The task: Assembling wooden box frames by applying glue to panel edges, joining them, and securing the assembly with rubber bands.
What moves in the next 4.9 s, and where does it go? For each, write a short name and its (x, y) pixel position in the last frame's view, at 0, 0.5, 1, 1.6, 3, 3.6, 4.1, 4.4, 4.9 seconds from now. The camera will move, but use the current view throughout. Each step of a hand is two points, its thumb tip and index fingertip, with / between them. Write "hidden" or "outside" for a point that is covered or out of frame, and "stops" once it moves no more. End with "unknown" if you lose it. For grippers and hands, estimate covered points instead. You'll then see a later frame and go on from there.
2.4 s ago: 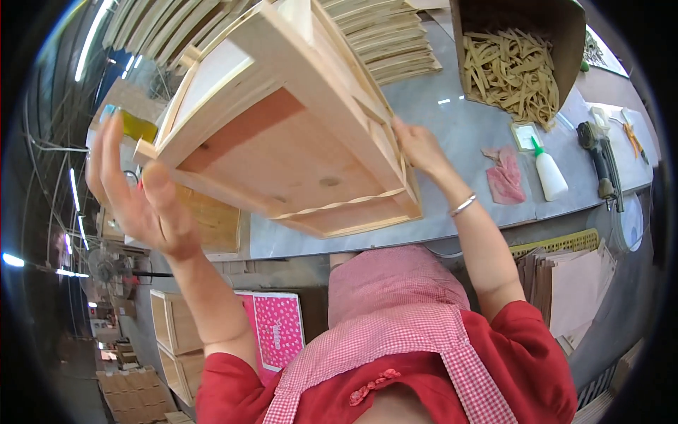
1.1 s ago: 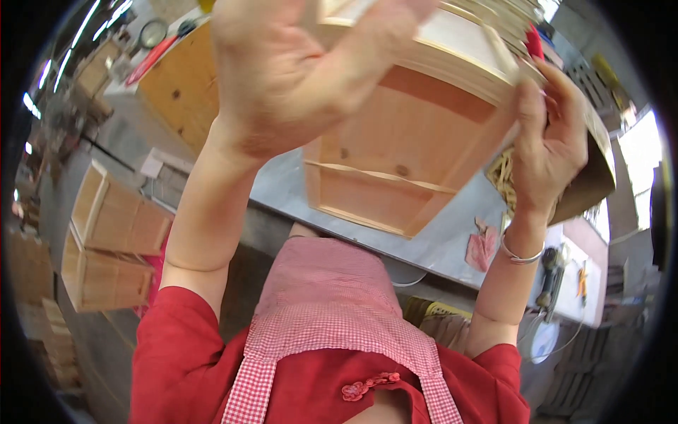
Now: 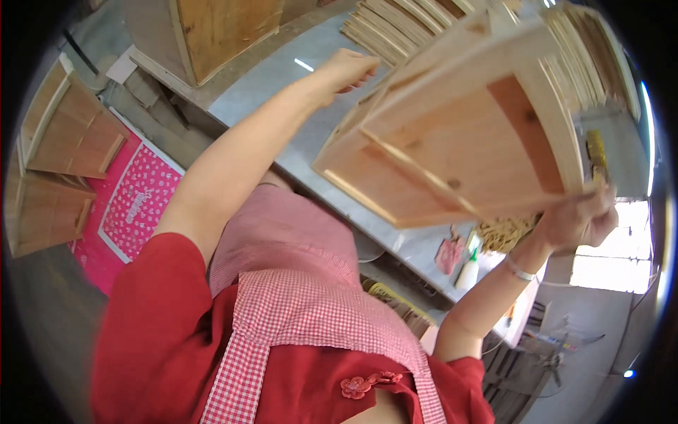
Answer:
tapered wooden box: (456, 132) (457, 155) (498, 145) (519, 112) (463, 107) (445, 97) (418, 101) (418, 98) (434, 103)
tan rubber band: (418, 172) (421, 144) (475, 209) (469, 168) hidden hidden hidden hidden hidden
tan rubber band: (358, 197) (358, 197) (377, 217) hidden hidden hidden hidden hidden hidden
left hand: (386, 68)/(378, 80) (366, 73)/(359, 83) (530, 58)/(551, 39) (520, 77)/(537, 56) outside/(484, 19) outside/(465, 5) outside outside outside/(463, 0)
right hand: (605, 192)/(597, 193) (605, 171)/(593, 177) (599, 173)/(591, 185) (594, 209)/(590, 204) (554, 92)/(548, 99) (560, 93)/(548, 98) (499, 200)/(501, 196) (526, 188)/(526, 189) (503, 173)/(502, 177)

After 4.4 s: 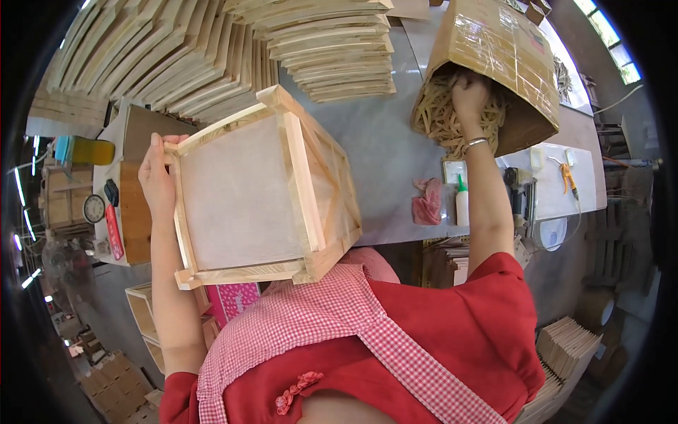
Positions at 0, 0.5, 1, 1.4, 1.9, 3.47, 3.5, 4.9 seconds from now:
tapered wooden box: (257, 193) (268, 180) (224, 214) (224, 214) (224, 214) (253, 187) stops
tan rubber band: hidden (390, 129) (173, 256) (195, 178) (226, 234) (255, 279) (255, 278) (253, 226)
left hand: (154, 139)/(177, 140) (172, 132)/(184, 133) (173, 233)/(145, 216) (154, 196)/(152, 202) (191, 298)/(181, 264) (160, 272)/(178, 234) (159, 272)/(178, 233) (167, 197)/(183, 162)
right hand: (459, 79)/(463, 77) (403, 111)/(406, 114) (194, 262)/(180, 260) (268, 163)/(304, 147) (333, 277)/(353, 202) (413, 157)/(414, 153) (413, 155)/(413, 151) (278, 175)/(288, 146)

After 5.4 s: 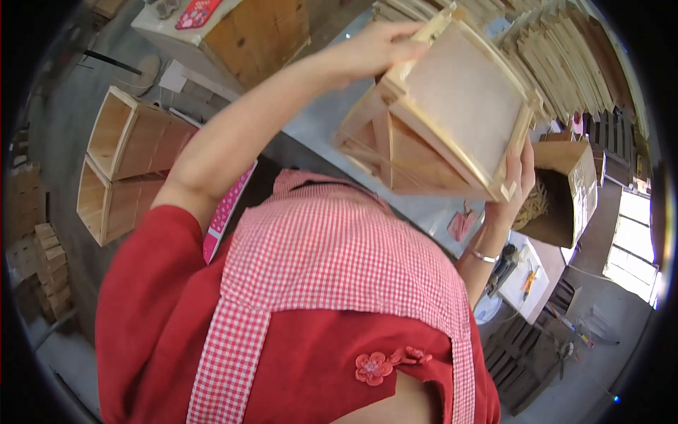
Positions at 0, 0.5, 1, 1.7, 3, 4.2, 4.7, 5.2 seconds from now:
tapered wooden box: (445, 111) (440, 102) (410, 116) (448, 165) (476, 109) (441, 96) (441, 123) (443, 129)
tan rubber band: (376, 161) (366, 171) (358, 177) (399, 171) hidden hidden hidden hidden
tan rubber band: (445, 151) (416, 154) (377, 160) (334, 221) hidden hidden hidden hidden
tan rubber band: hidden hidden hidden hidden (524, 158) (527, 103) (568, 138) (566, 258)
left hand: (435, 51)/(435, 36) (381, 28)/(391, 35) (369, 66)/(384, 86) (401, 26)/(430, 79) (488, 215)/(524, 190) (532, 112)/(532, 78) (539, 145)/(537, 110) (563, 253)/(603, 238)
right hand: (515, 146)/(520, 131) (504, 161)/(504, 138) (417, 174)/(417, 167) (501, 234)/(499, 202) (516, 175)/(498, 172) (526, 114)/(521, 108) (570, 139)/(569, 130) (591, 237)/(593, 216)

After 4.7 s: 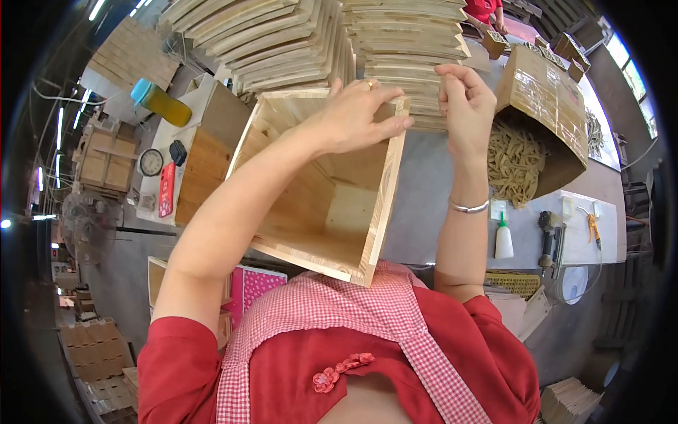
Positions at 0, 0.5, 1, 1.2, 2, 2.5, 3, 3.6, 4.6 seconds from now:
tan rubber band: (442, 79) (391, 261) (177, 298) (191, 300) (406, 308) hidden hidden hidden hidden
tan rubber band: hidden hidden hidden hidden hidden hidden hidden (464, 139) (378, 152)
left hand: (409, 127)/(396, 93) (380, 259)/(438, 178) (147, 315)/(168, 301) (173, 324)/(200, 318) (288, 252)/(290, 253) (262, 247)/(261, 251) (261, 275)/(262, 281) (265, 289)/(270, 297) (235, 186)/(198, 135)
right hand: (445, 78)/(436, 72) (394, 209)/(369, 184) (222, 301)/(205, 280) (231, 307)/(225, 292) (418, 310)/(419, 314) (464, 273)/(468, 270) (485, 188)/(488, 186) (475, 141)/(477, 140) (381, 145)/(375, 126)

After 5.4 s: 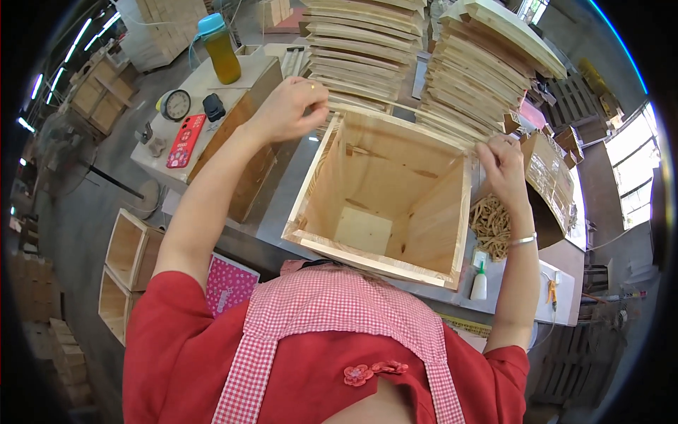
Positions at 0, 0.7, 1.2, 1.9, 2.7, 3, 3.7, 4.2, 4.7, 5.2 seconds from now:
tapered wooden box: (383, 199) (383, 199) (383, 199) (383, 199) (383, 199) (388, 191) (382, 193) (381, 185) (384, 183) (393, 179)
tan rubber band: (397, 122) (393, 172) (382, 192) (371, 232) (293, 172) (299, 170) (310, 206) (322, 200) (320, 188) (309, 210)
left hand: (326, 112)/(315, 111) (304, 169)/(302, 155) (281, 259)/(310, 177) (292, 242)/(271, 213) (298, 244)/(278, 223) (300, 244)/(284, 221) (288, 212)/(303, 179) (313, 229)/(312, 212) (345, 250)/(311, 185) (344, 244)/(312, 183)
right hand: (474, 152)/(492, 165) (475, 206)/(480, 208) (453, 304)/(469, 219) (444, 284)/(482, 273) (455, 279)/(480, 247) (329, 247)/(306, 216) (329, 243)/(309, 220) (329, 243)/(300, 215) (329, 243)/(305, 210) (305, 260)/(296, 249)

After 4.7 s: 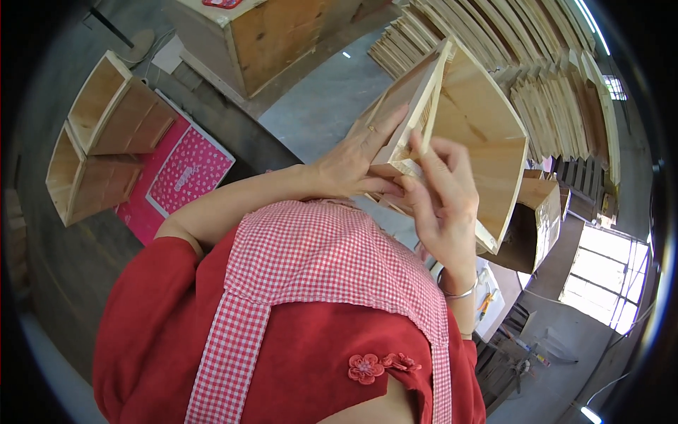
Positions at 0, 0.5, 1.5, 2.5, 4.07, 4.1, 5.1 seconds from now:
tapered wooden box: (450, 143) (452, 142) (459, 145) (438, 139) (463, 137) (463, 136) (402, 140)
tan rubber band: (429, 122) (404, 137) (429, 94) (434, 194) (484, 199) (483, 198) (405, 180)
left hand: (397, 190)/(403, 107) (393, 181)/(405, 105) (439, 106)/(443, 67) (446, 53)/(431, 42) (469, 226)/(509, 209) (465, 225)/(505, 208) (404, 95)/(393, 95)
right hand: (408, 184)/(411, 137) (379, 192)/(380, 176) (387, 150)/(420, 164) (499, 168)/(509, 148) (495, 212)/(498, 197) (494, 211)/(498, 196) (507, 175)/(505, 153)

